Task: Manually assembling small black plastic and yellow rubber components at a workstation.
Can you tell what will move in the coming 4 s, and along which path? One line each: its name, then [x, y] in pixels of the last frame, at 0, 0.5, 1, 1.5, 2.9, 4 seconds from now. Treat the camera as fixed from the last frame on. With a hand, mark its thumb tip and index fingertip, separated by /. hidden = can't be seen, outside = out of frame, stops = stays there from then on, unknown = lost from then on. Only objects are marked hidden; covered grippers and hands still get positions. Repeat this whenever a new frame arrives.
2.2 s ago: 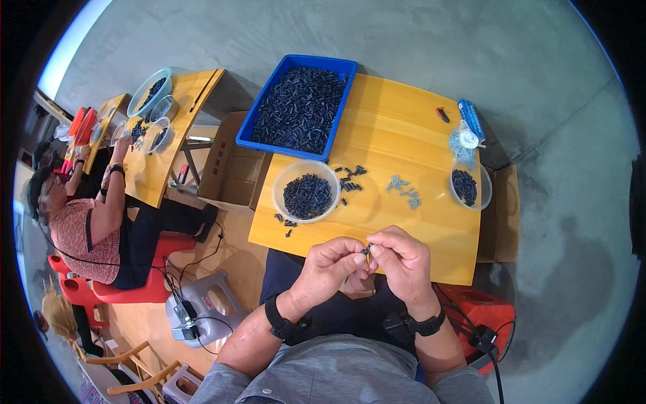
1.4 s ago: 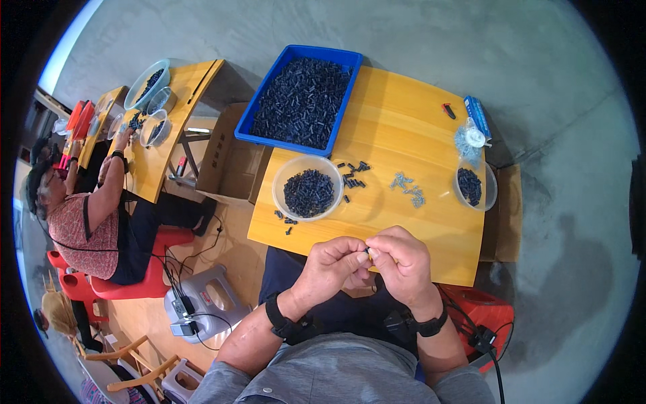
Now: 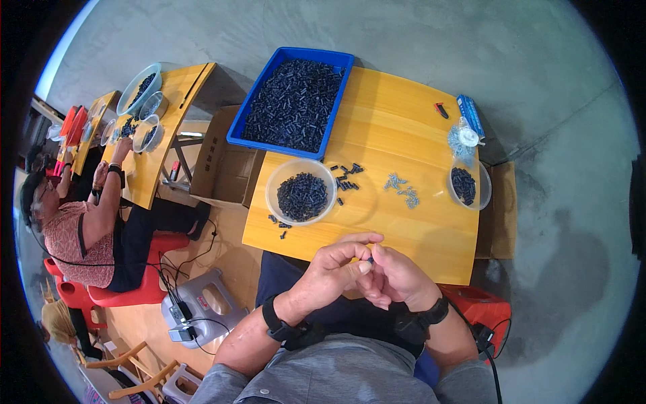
bunch of small black plastic pins: hidden hidden hidden hidden [372, 191] [394, 189]
left hand: [368, 265]/[373, 262] [370, 270]/[381, 268] [356, 270]/[368, 267] [369, 263]/[378, 249] [337, 247]/[343, 242] [329, 237]/[337, 235]
right hand: [381, 239]/[368, 283] [373, 246]/[371, 285] [353, 253]/[365, 286] [399, 238]/[393, 260] [299, 195]/[300, 193] [295, 197]/[297, 197]

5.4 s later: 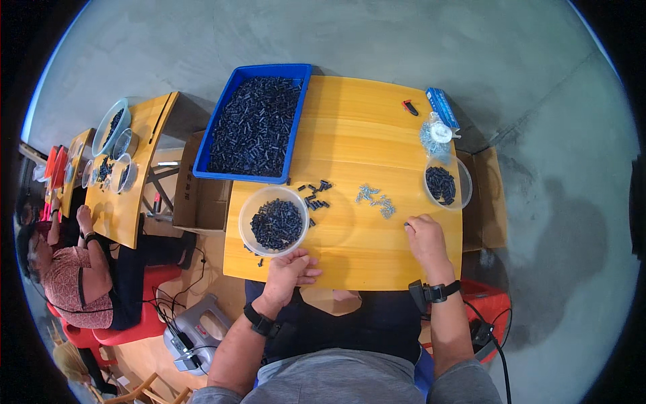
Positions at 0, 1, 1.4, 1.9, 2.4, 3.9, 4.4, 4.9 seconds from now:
bunch of small black plastic pins: [397, 213] hidden hidden hidden [409, 223] stops
left hand: [307, 258]/[309, 254] [304, 259]/[306, 254] [304, 258]/[306, 254] [305, 258]/[307, 254] [323, 282]/[326, 273] [282, 280]/[283, 275] [321, 259]/[320, 253] [316, 260]/[317, 254]
right hand: [408, 227]/[409, 224] [411, 229]/[412, 221] [411, 229]/[413, 221] [398, 230]/[399, 224] [368, 240]/[371, 241] [330, 207]/[334, 209] [342, 222]/[344, 221] [322, 220]/[316, 219]

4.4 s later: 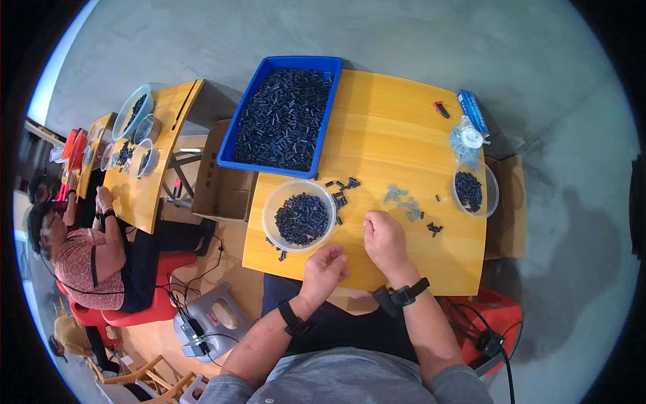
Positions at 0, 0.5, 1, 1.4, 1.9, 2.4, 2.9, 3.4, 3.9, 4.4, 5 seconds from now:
black plastic sleeve: hidden hidden hidden [355, 228] [349, 257] [346, 254] stops
right hand: [368, 221]/[370, 221] [349, 217]/[342, 216] [348, 219]/[344, 215] [357, 231]/[353, 230] [357, 259]/[351, 258] [352, 258]/[347, 257] [400, 218]/[407, 206] [395, 221]/[396, 210] [388, 217]/[390, 216] [388, 220]/[392, 218] [394, 222]/[397, 221]

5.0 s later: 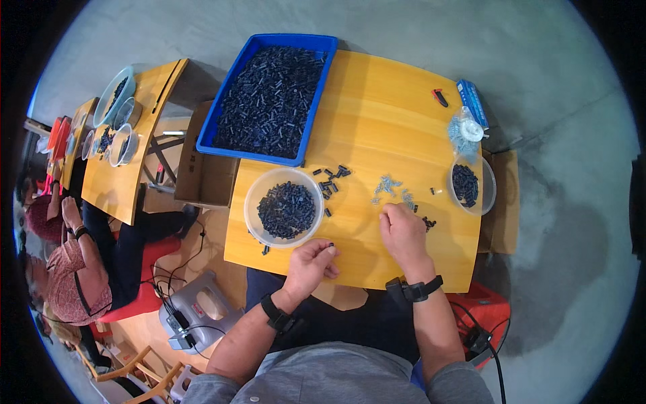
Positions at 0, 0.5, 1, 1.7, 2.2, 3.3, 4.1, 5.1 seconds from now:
black plastic sleeve: [331, 244] [330, 243] [330, 243] [332, 245] [353, 268] [355, 287] [350, 281] [349, 271]
small metal spring: hidden hidden hidden [383, 215] [358, 268] [358, 288] [352, 283] hidden
left hand: [332, 249]/[334, 248] [329, 248]/[334, 247] [328, 247]/[334, 247] [330, 250]/[336, 246] [348, 275]/[355, 270] [350, 290]/[356, 292] [348, 285]/[355, 281] [348, 274]/[354, 275]
right hand: [385, 215]/[388, 213] [378, 208]/[378, 202] [375, 209]/[377, 203] [385, 217]/[384, 214] [369, 266]/[361, 266] [371, 286]/[358, 286] [362, 282]/[355, 279] [363, 275]/[360, 272]

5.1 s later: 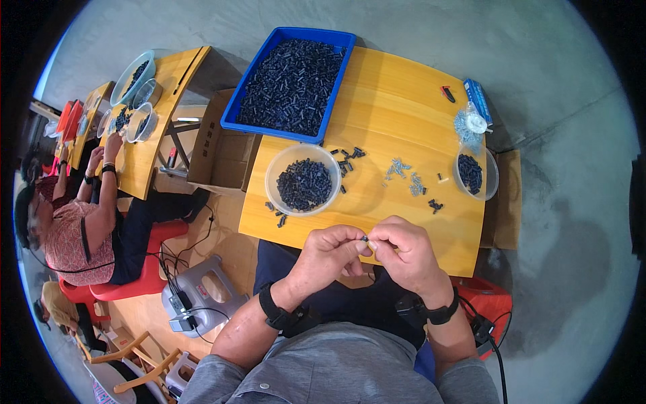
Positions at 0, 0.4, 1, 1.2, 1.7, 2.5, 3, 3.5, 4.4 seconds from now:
black plastic sleeve: [364, 238] [366, 240] [364, 239] [365, 240] [371, 245] [358, 251] [360, 247] [372, 241] [368, 258]
small black plastic pin: hidden hidden hidden hidden hidden [424, 190] [423, 191] [405, 212] [373, 254]
left hand: [363, 242]/[368, 244] [364, 244]/[369, 248] [363, 243]/[368, 246] [364, 243]/[369, 246] [369, 249]/[373, 252] [357, 256]/[359, 255] [358, 252]/[362, 251] [368, 246]/[374, 243] [365, 264]/[373, 261]
right hand: [378, 242]/[375, 238] [379, 243]/[375, 240] [375, 244]/[374, 240] [376, 244]/[373, 240] [386, 244]/[384, 238] [426, 195]/[428, 191] [426, 193]/[427, 190] [408, 216]/[408, 211] [383, 255]/[377, 250]

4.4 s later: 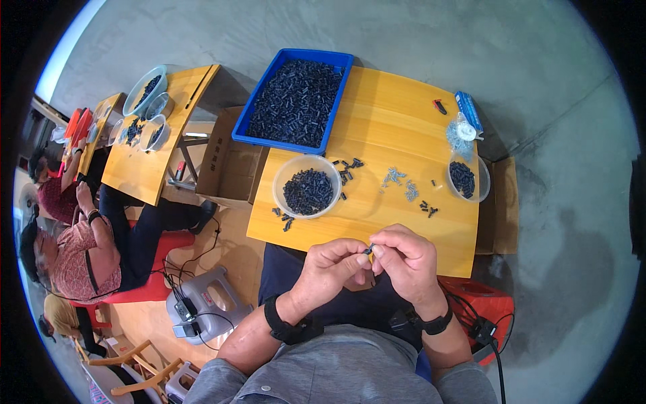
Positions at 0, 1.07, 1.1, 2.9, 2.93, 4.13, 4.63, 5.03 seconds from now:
black plastic sleeve: [366, 251] hidden hidden [379, 243] [379, 242] [385, 280] hidden hidden
left hand: [363, 257]/[371, 255] [368, 252]/[374, 252] [369, 252]/[375, 252] [375, 248]/[379, 246] [376, 248]/[379, 244] [378, 280]/[392, 275] [368, 266]/[377, 265] [376, 259]/[380, 239]
right hand: [380, 248]/[374, 243] [376, 246]/[375, 240] [376, 246]/[375, 240] [393, 229]/[386, 242] [398, 227]/[389, 243] [387, 258]/[383, 296] [370, 252]/[375, 282] [419, 220]/[417, 245]

